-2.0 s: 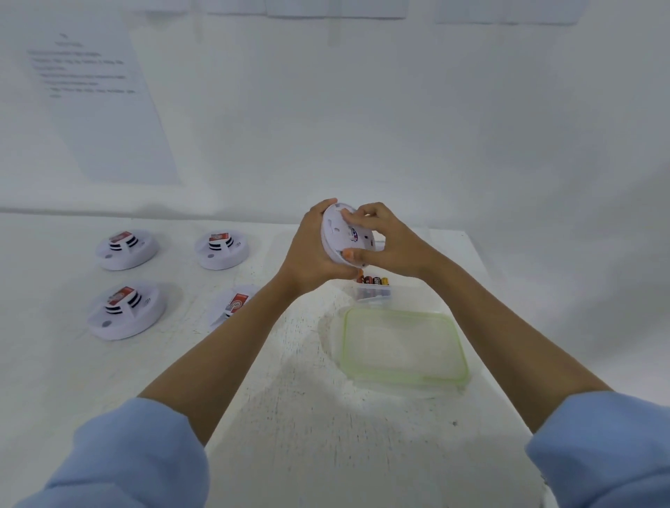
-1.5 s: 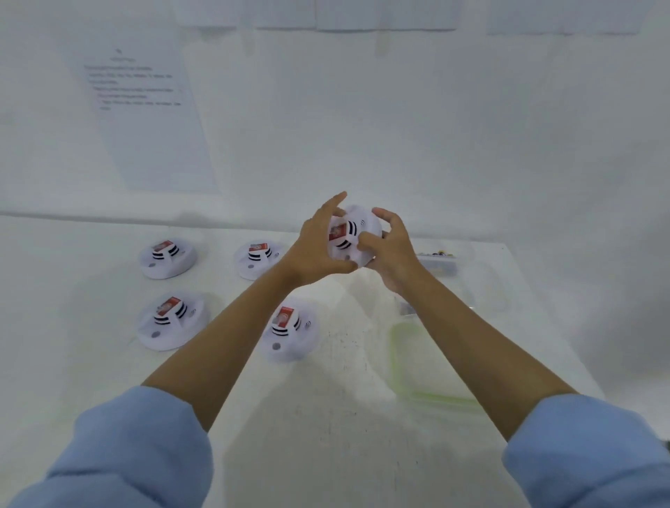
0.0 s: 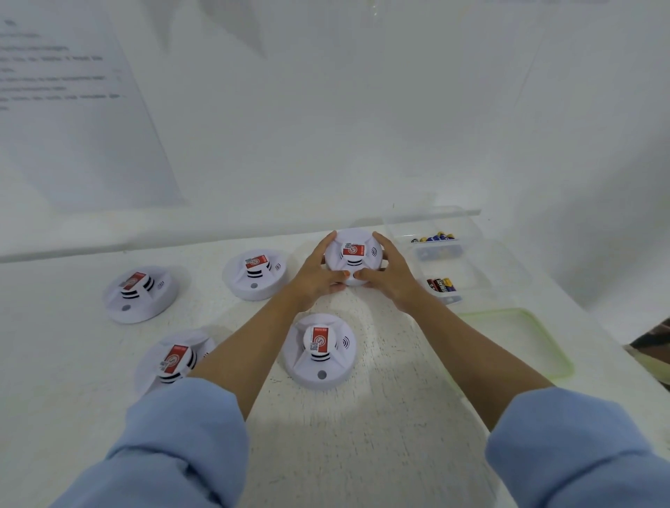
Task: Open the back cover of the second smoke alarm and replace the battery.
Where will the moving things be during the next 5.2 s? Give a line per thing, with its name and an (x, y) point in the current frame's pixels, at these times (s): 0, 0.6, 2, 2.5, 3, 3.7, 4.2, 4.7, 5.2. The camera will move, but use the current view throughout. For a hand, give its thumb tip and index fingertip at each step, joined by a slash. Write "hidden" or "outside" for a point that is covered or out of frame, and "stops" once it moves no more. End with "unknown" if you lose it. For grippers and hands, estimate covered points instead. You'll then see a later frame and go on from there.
left hand: (350, 273)/(338, 236) (350, 273)/(339, 234) (344, 274)/(343, 240) (345, 275)/(344, 239) (345, 275)/(344, 240) (345, 274)/(344, 240) (345, 274)/(344, 240) (341, 271)/(337, 240) (332, 258)/(326, 235)
right hand: (356, 272)/(364, 236) (355, 273)/(366, 235) (366, 267)/(362, 238) (366, 266)/(362, 238) (366, 266)/(361, 239) (366, 265)/(361, 238) (369, 268)/(364, 240) (363, 267)/(361, 243) (355, 256)/(358, 233)

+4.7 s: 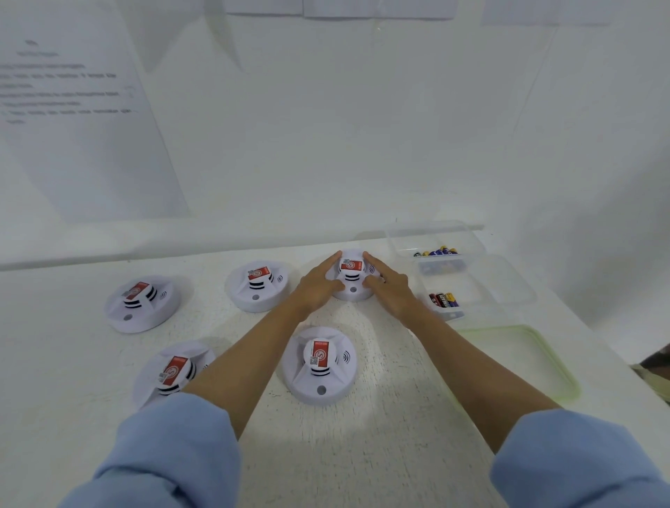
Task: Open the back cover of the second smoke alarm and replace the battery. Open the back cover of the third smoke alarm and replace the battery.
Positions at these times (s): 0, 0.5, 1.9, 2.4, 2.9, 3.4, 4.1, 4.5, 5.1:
white round smoke alarm: (259, 285) (259, 285) (275, 265) (394, 238) (468, 240) (460, 223) (467, 233) (467, 238) (457, 245)
white plastic back cover: hidden hidden hidden hidden hidden (470, 217) (476, 230) (477, 236) (467, 242)
left hand: (343, 284)/(340, 253) (334, 271)/(329, 247) (264, 297)/(266, 253) (388, 271)/(376, 218) (476, 276)/(436, 201) (486, 263)/(445, 201) (502, 269)/(443, 208) (478, 278)/(445, 212) (466, 285)/(444, 218)
right hand: (365, 280)/(363, 256) (357, 269)/(360, 246) (272, 300)/(296, 245) (393, 275)/(406, 217) (472, 256)/(466, 208) (474, 215)/(447, 226) (471, 230)/(473, 222) (477, 256)/(464, 206) (470, 272)/(445, 222)

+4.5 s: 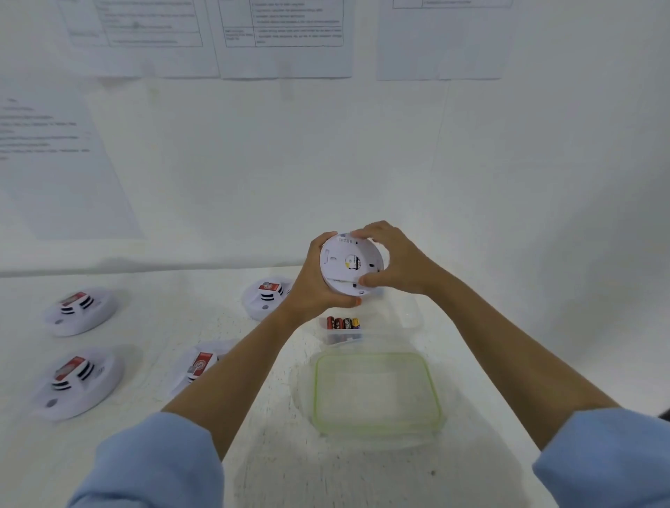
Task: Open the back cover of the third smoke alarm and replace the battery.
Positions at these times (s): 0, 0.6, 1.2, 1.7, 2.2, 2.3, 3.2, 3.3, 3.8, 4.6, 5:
white round smoke alarm: (351, 264) (344, 270) (347, 267) (345, 269) (345, 273) (342, 275) (321, 308) (321, 309) (328, 285) (329, 274) (335, 272)
white plastic back cover: (353, 262) (347, 268) (350, 265) (349, 267) (357, 263) (361, 265) (374, 383) stops
black AA battery: hidden hidden hidden hidden hidden hidden (341, 312) (342, 312) (346, 285) (346, 273) (351, 273)
black AA battery: hidden hidden hidden hidden hidden hidden (333, 308) (334, 308) (339, 284) (339, 276) (344, 272)
left hand: (360, 302)/(339, 240) (351, 309)/(340, 246) (351, 306)/(341, 244) (349, 308)/(341, 246) (349, 310)/(339, 250) (348, 316)/(336, 251) (332, 358)/(307, 283) (331, 356)/(309, 283) (332, 331)/(320, 258) (342, 310)/(326, 251) (343, 309)/(329, 250)
right hand: (355, 281)/(350, 236) (348, 296)/(341, 249) (357, 289)/(341, 244) (359, 293)/(345, 248) (367, 289)/(354, 247) (373, 291)/(359, 250) (366, 348)/(359, 319) (347, 323)/(344, 292) (339, 301)/(335, 267) (345, 277)/(339, 257) (347, 294)/(345, 263)

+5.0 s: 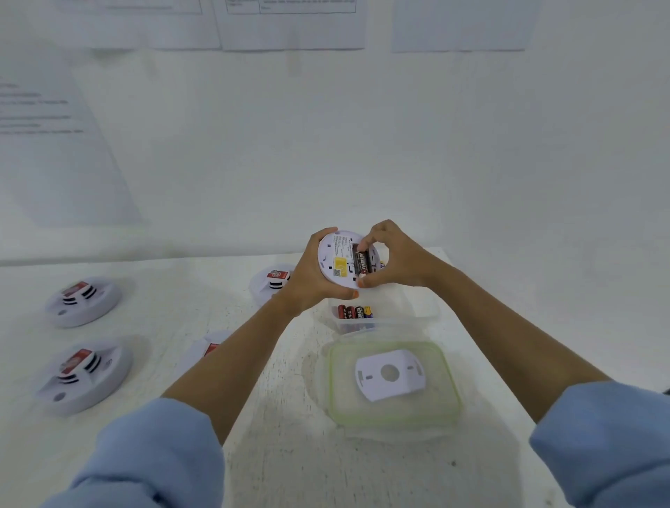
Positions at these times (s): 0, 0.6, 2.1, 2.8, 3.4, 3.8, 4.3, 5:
white round smoke alarm: (348, 260) (341, 262) (341, 258) (324, 234) (326, 239) (330, 242) (340, 248) (338, 242)
black AA battery: (365, 261) (374, 310) stops
black AA battery: (357, 260) (356, 262) (397, 300) (385, 312) stops
black and silver AA battery: hidden hidden hidden hidden hidden (343, 228) (350, 245) (347, 240)
left hand: (356, 298)/(340, 236) (350, 301)/(332, 239) (352, 300)/(331, 235) (338, 271)/(311, 217) (338, 274)/(315, 221) (342, 282)/(317, 223) (355, 289)/(329, 227) (351, 281)/(328, 223)
right hand: (360, 283)/(357, 250) (385, 313)/(374, 302) (395, 290)/(401, 288) (351, 268)/(354, 254) (353, 266)/(347, 263) (352, 234)/(352, 226) (353, 259)/(346, 237) (348, 244)/(343, 234)

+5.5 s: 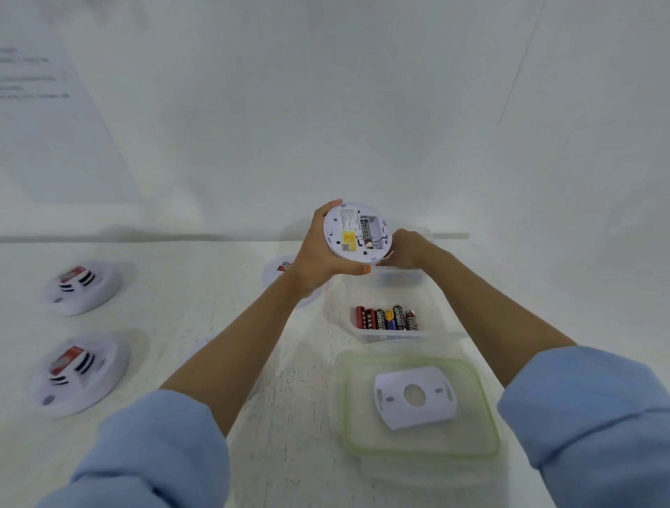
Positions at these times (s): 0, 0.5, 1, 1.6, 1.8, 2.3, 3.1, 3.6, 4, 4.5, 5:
white round smoke alarm: (357, 233) (352, 231) (359, 237) (358, 286) (355, 319) (350, 358) (377, 289) (379, 268) (376, 271) (369, 266) (322, 290)
white plastic back cover: (415, 396) (415, 396) (415, 396) (415, 396) (415, 396) (405, 396) (381, 280) (382, 264) (379, 268) (373, 264) hidden
black and silver AA battery: (365, 229) (360, 228) (368, 235) (370, 285) (368, 320) (363, 356) hidden hidden hidden hidden hidden
blue and yellow AA battery: hidden (391, 228) (381, 234) (380, 286) (378, 322) (376, 360) hidden hidden hidden hidden hidden
left hand: (367, 276)/(345, 211) (360, 276)/(338, 210) (372, 289)/(344, 214) (372, 341)/(346, 253) (368, 382)/(345, 282) (364, 430)/(334, 317) (397, 342)/(371, 248) (388, 323)/(375, 234) (391, 322)/(369, 237) (394, 318)/(367, 230) (347, 343)/(297, 229)
right hand: (375, 262)/(385, 258) (388, 221)/(395, 214) (377, 224)/(378, 212) (379, 287)/(372, 264) (404, 348)/(399, 298) (418, 428)/(399, 366) (381, 308)/(371, 251) (378, 291)/(366, 239) (376, 291)/(365, 247) (369, 282)/(366, 236) (300, 315)/(320, 256)

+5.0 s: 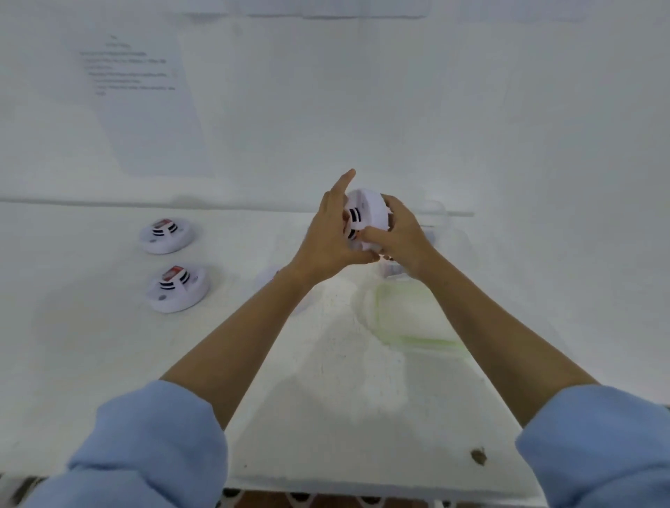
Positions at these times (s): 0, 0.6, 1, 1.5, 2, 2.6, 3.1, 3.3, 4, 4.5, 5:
white round smoke alarm: (366, 218) (252, 216) (250, 222) stops
left hand: (383, 254)/(351, 174) (244, 227)/(244, 201) (243, 234)/(247, 207) stops
right hand: (352, 231)/(364, 197) (252, 227)/(270, 200) (244, 234)/(268, 208) (247, 237)/(269, 212) (247, 238)/(271, 212) (252, 235)/(259, 212) stops

